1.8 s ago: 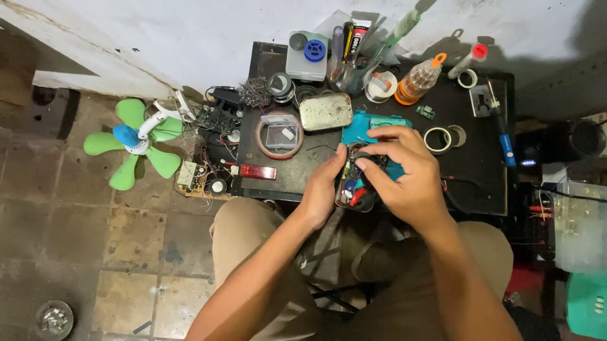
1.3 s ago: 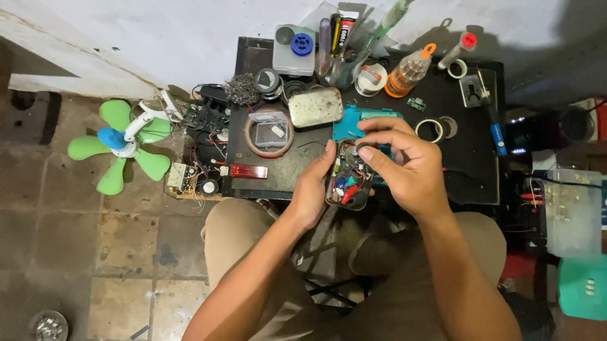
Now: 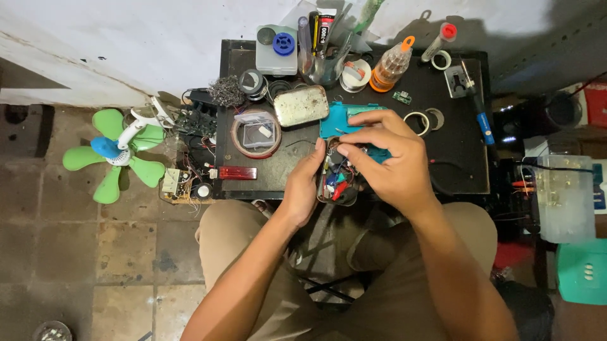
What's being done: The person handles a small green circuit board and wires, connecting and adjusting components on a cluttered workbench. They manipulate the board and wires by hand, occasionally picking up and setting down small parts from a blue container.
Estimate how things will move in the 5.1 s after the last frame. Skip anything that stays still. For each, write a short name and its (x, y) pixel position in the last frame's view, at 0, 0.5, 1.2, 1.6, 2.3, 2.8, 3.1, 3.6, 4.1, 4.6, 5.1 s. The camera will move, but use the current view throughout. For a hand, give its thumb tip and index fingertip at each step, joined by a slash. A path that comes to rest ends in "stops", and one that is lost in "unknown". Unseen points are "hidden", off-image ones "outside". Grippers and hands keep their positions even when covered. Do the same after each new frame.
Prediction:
small metal tin of electronic parts: (339, 174) (338, 169) (340, 173) (343, 172) (343, 173) (341, 174) (338, 174) (336, 171) (319, 168) (297, 169) (297, 168)
short red wire with white connector: hidden hidden hidden hidden hidden hidden hidden (351, 148) (375, 138) (428, 120) (463, 133)
left hand: (327, 140)/(346, 142) (315, 141)/(337, 147) (326, 138)/(328, 133) (320, 142)/(327, 140) (333, 139)/(344, 138) (336, 138)/(346, 141) (330, 141)/(339, 142) (321, 138)/(341, 140) (313, 139)/(321, 134) (289, 150)/(286, 136) (309, 159)/(286, 149)
right hand: (341, 144)/(341, 137) (355, 162)/(351, 160) (358, 155)/(350, 153) (365, 159)/(353, 164) (357, 152)/(354, 152) (351, 154)/(352, 154) (352, 151)/(353, 152) (358, 147)/(358, 148) (384, 143)/(377, 124) (446, 127)/(440, 116) (485, 122)/(472, 124)

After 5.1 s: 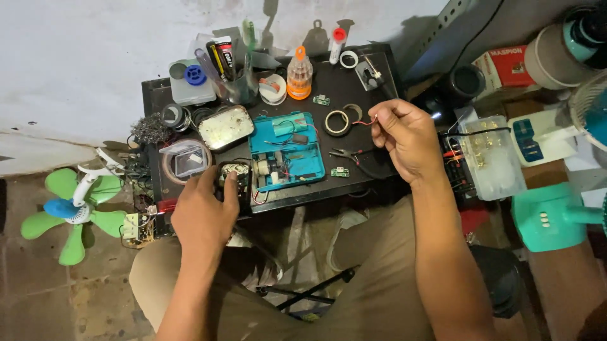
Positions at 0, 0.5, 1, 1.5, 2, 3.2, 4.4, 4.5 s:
short red wire with white connector: (365, 121) (373, 127) (377, 112) (321, 144) (310, 139) (310, 148) stops
narrow green circuit board: (340, 172) (340, 172) (344, 164) (311, 146) (298, 141) (303, 140) (304, 151) (303, 149)
left hand: (237, 175)/(216, 171) (332, 185)/(341, 168) (340, 175)/(335, 164) (317, 155)/(317, 132) (303, 146)/(295, 124) (300, 148)/(305, 138) (304, 151)/(309, 140) (303, 152)/(309, 136)
right hand: (379, 107)/(371, 111) (383, 108)/(380, 108) (378, 117)/(377, 104) (319, 145)/(319, 138) (314, 138)/(312, 134) (314, 150)/(311, 150) (318, 153)/(315, 148) (318, 153)/(315, 144)

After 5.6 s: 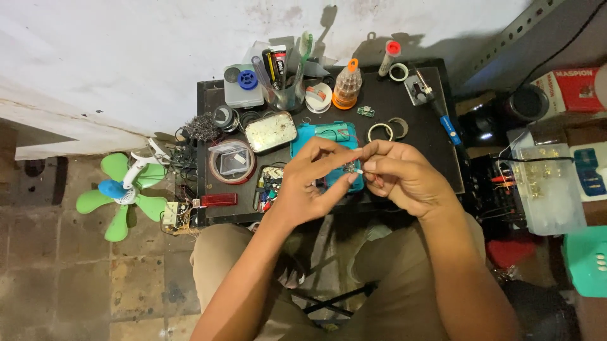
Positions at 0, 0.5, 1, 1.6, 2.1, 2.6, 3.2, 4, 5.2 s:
short red wire with white connector: (360, 170) (372, 147) (371, 155) (367, 157) (380, 182) (400, 170) (423, 141) (356, 148) (355, 155)
narrow green circuit board: (352, 167) (349, 160) (349, 159) (360, 160) (381, 189) (383, 184) (383, 184) hidden hidden
small green circuit board with white socket: (366, 111) (366, 111) (366, 111) (366, 111) (366, 111) hidden hidden (343, 146) (341, 154)
left hand: (353, 172)/(360, 151) (349, 166)/(353, 141) (349, 167)/(344, 133) (356, 170)/(349, 131) (288, 129)/(290, 117) (369, 115)/(377, 111) (384, 112)/(399, 97) (342, 151)/(345, 129) (331, 157)/(335, 133)
right hand: (366, 165)/(358, 156) (378, 157)/(379, 143) (371, 158)/(373, 149) (372, 157)/(372, 147) (391, 184)/(383, 182) (409, 171)/(402, 164) (431, 145)/(429, 136) (363, 146)/(366, 141) (362, 153)/(366, 151)

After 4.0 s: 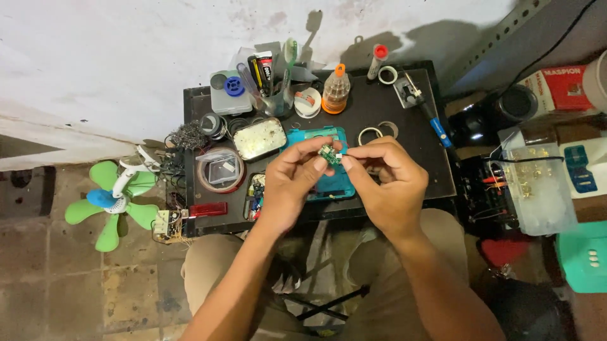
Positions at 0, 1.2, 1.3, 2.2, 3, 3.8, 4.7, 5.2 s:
small green circuit board with white socket: (329, 153) (325, 161) (324, 161) (322, 163) (328, 168) (331, 170) (330, 172) (321, 165)
left hand: (326, 160)/(329, 137) (316, 167)/(320, 141) (312, 164)/(322, 141) (308, 164)/(329, 146) (317, 167)/(335, 148) (320, 171)/(337, 152) (318, 170)/(336, 152) (307, 168)/(322, 148)
right hand: (347, 155)/(350, 149) (346, 162)/(350, 160) (348, 161)/(353, 161) (350, 162)/(352, 160) (345, 161)/(345, 160) (351, 163)/(347, 165) stops

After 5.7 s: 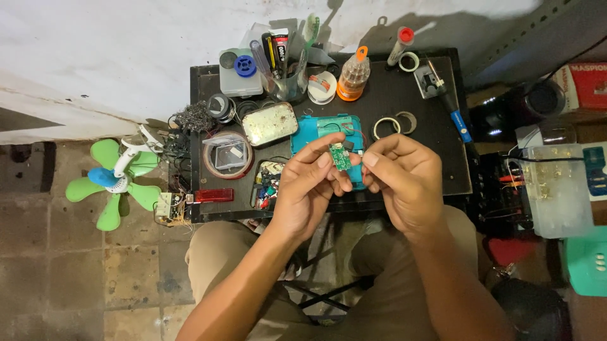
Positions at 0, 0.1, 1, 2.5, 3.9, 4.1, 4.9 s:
short red wire with white connector: (361, 154) (362, 153) (362, 158) (375, 147) (364, 153) (372, 147) (390, 165)
small green circuit board with white socket: (340, 157) (341, 157) (355, 159) (336, 153) (341, 157) (336, 153) (250, 119)
left hand: (327, 159)/(340, 139) (329, 159)/(340, 138) (358, 167)/(355, 147) (324, 158)/(337, 136) (327, 157)/(345, 141) (323, 154)/(337, 137) (234, 122)/(250, 101)
right hand: (367, 155)/(366, 157) (370, 155)/(370, 156) (367, 158)/(368, 157) (382, 145)/(384, 146) (372, 152)/(374, 154) (379, 150)/(382, 151) (403, 163)/(393, 159)

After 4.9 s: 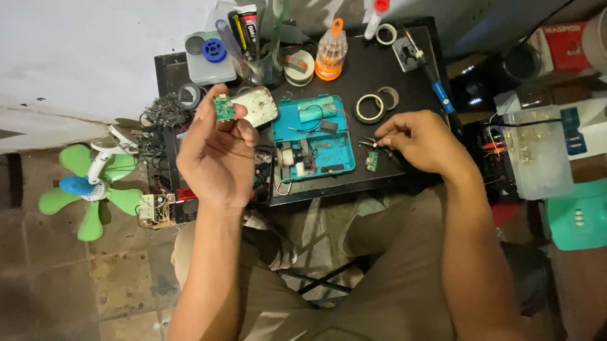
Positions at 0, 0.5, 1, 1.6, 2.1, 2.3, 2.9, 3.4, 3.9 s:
short red wire with white connector: (376, 144) (335, 146) (265, 170) (262, 162) hidden hidden hidden hidden hidden
small green circuit board with white socket: (224, 107) (165, 109) (140, 112) (146, 106) (150, 106) (149, 105) (153, 105) stops
left hand: (206, 111)/(221, 87) (149, 116)/(162, 93) (123, 123)/(138, 95) (129, 115)/(144, 90) (130, 116)/(149, 89) (131, 116)/(147, 90) (135, 116)/(153, 89) stops
right hand: (388, 140)/(378, 137) (343, 140)/(342, 140) (272, 163)/(270, 165) (264, 155)/(261, 156) (265, 168)/(275, 166) (263, 157)/(267, 163) (266, 173)/(270, 170) (265, 171)/(263, 173) (267, 167)/(269, 164)

